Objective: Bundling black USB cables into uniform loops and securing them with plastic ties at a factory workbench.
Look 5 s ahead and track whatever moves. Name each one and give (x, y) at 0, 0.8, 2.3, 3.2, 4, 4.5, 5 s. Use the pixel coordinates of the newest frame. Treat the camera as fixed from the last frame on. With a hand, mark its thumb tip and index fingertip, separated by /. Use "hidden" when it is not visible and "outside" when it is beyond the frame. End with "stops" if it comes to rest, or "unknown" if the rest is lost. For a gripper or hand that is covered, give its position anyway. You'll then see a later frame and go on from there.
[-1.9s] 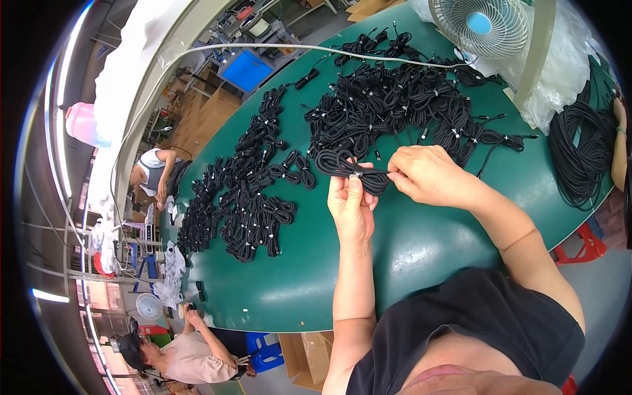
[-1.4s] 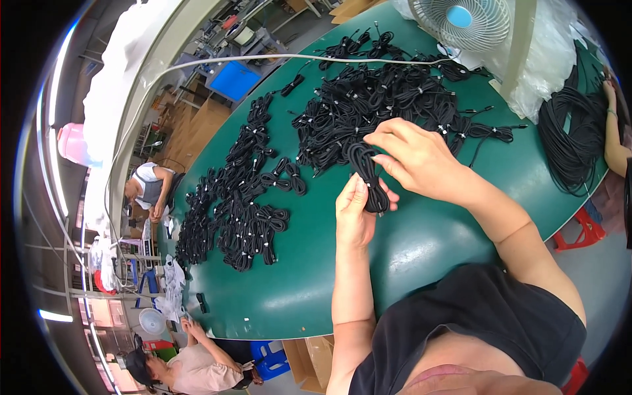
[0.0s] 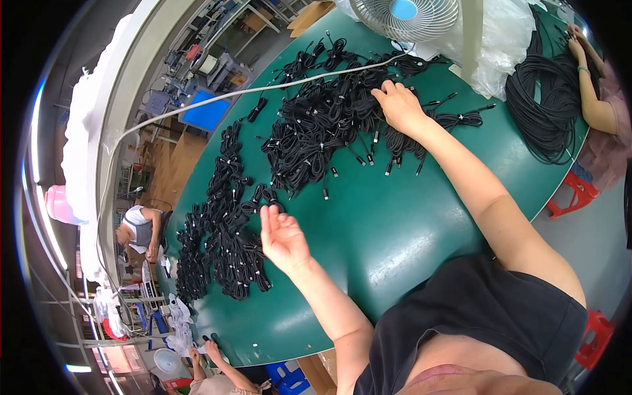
coiled black USB cable: (385, 102) (329, 185) (306, 205) (321, 198) (339, 187) (351, 192) (340, 196)
left hand: (262, 222)/(263, 206) (304, 210)/(313, 209) (306, 215)/(306, 193) (321, 203)/(318, 188) (330, 195)/(345, 183) (339, 195)/(346, 181) (351, 204)/(335, 193)
right hand: (385, 106)/(376, 92) (342, 180)/(337, 171) (343, 216)/(348, 209) (346, 203)/(341, 200) (340, 159)/(344, 159) (330, 165)/(345, 165) (339, 189)/(354, 193)

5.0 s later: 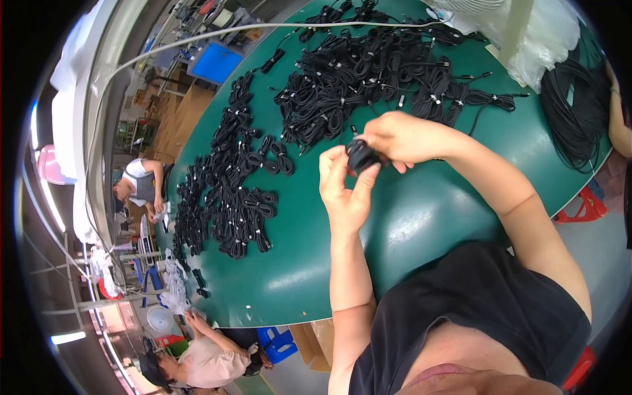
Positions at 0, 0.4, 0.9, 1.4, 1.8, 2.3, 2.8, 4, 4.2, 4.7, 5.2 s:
coiled black USB cable: (362, 156) (331, 152) (330, 151) (338, 149) (359, 150) (372, 154) (384, 138) hidden hidden hidden hidden
coiled black USB cable: hidden hidden hidden hidden hidden hidden hidden (353, 93) (345, 106) (352, 118) (375, 200)
left hand: (375, 166)/(359, 151) (320, 161)/(329, 136) (323, 161)/(326, 145) (330, 160)/(332, 141) (349, 155)/(360, 138) (349, 153)/(370, 144) (380, 157)/(373, 139) (301, 188)/(306, 178) (336, 197)/(342, 189) (342, 212)/(346, 204) (367, 211)/(385, 188)
right hand: (362, 148)/(378, 155) (368, 160)/(369, 150) (374, 163)/(381, 157) (377, 163)/(385, 158) (377, 130)/(360, 95) (373, 131)/(354, 114) (375, 83)/(357, 86) (357, 109)/(357, 102) (357, 118)/(358, 111) (377, 121)/(367, 108) (375, 191)/(354, 169)

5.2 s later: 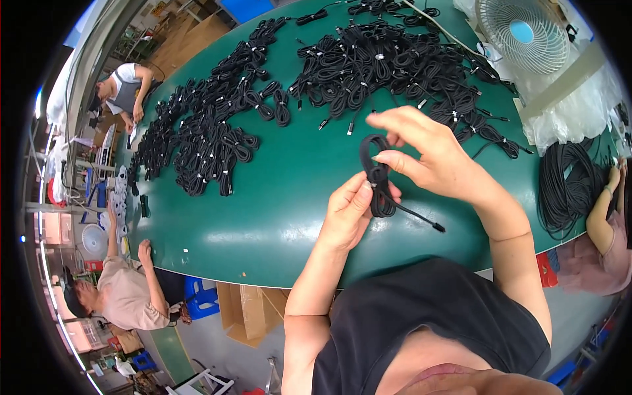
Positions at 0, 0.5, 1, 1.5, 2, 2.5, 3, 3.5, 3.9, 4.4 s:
coiled black USB cable: (377, 177) (356, 175) (361, 175) (374, 189) (354, 172) (357, 187) (366, 188) (360, 182) (387, 176) (395, 186)
left hand: (365, 185)/(386, 171) (358, 191)/(361, 172) (360, 188)/(361, 176) (359, 191)/(381, 188) (341, 184)/(347, 162) (352, 190)/(360, 169) (368, 194)/(376, 174) (351, 178)/(366, 161) (380, 199)/(372, 173) (383, 193)/(394, 185)
right hand: (383, 167)/(373, 138) (382, 199)/(387, 195) (376, 193)/(381, 189) (381, 145)/(378, 137) (377, 199)/(370, 181) (391, 196)/(388, 189) (389, 196)/(389, 189) (383, 204)/(384, 184) (392, 157)/(394, 150) (402, 145)/(396, 156)

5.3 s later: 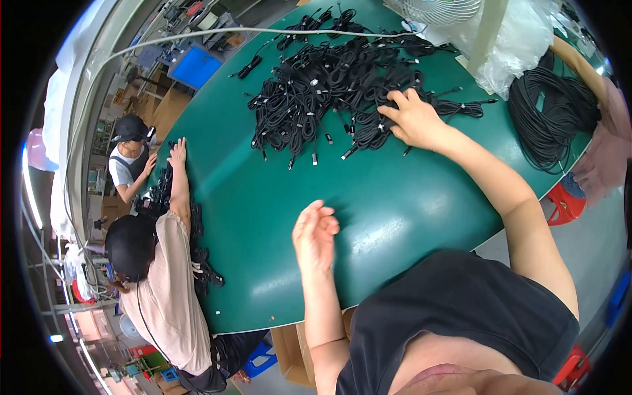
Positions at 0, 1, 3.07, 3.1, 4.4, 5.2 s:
coiled black USB cable: (393, 109) (345, 209) (337, 212) (338, 212) (210, 234) hidden
coiled black USB cable: hidden hidden hidden hidden (387, 131) (340, 212)
left hand: (312, 210)/(321, 203) (341, 219)/(338, 196) (343, 223)/(337, 194) (344, 223)/(337, 193) (234, 256)/(238, 244) (330, 218)/(329, 200)
right hand: (398, 129)/(383, 111) (371, 206)/(368, 197) (361, 215)/(343, 190) (361, 220)/(342, 191) (396, 133)/(385, 123) (380, 213)/(371, 200)

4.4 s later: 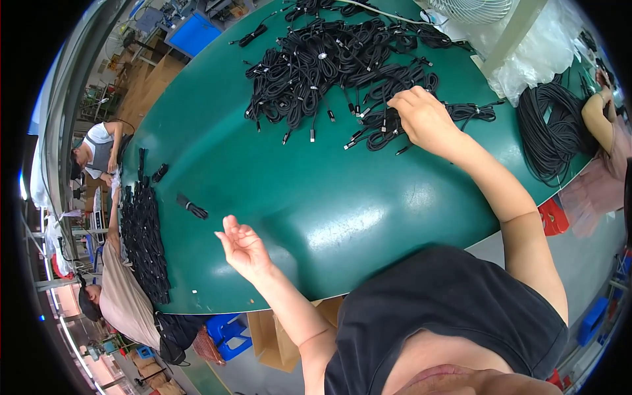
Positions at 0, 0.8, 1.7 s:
coiled black USB cable: (395, 115) (339, 193) (336, 198)
left hand: (216, 232)/(222, 219) (328, 199)/(327, 179) (343, 206)/(324, 177)
right hand: (405, 118)/(395, 107) (382, 198)/(375, 183) (374, 202)/(376, 194)

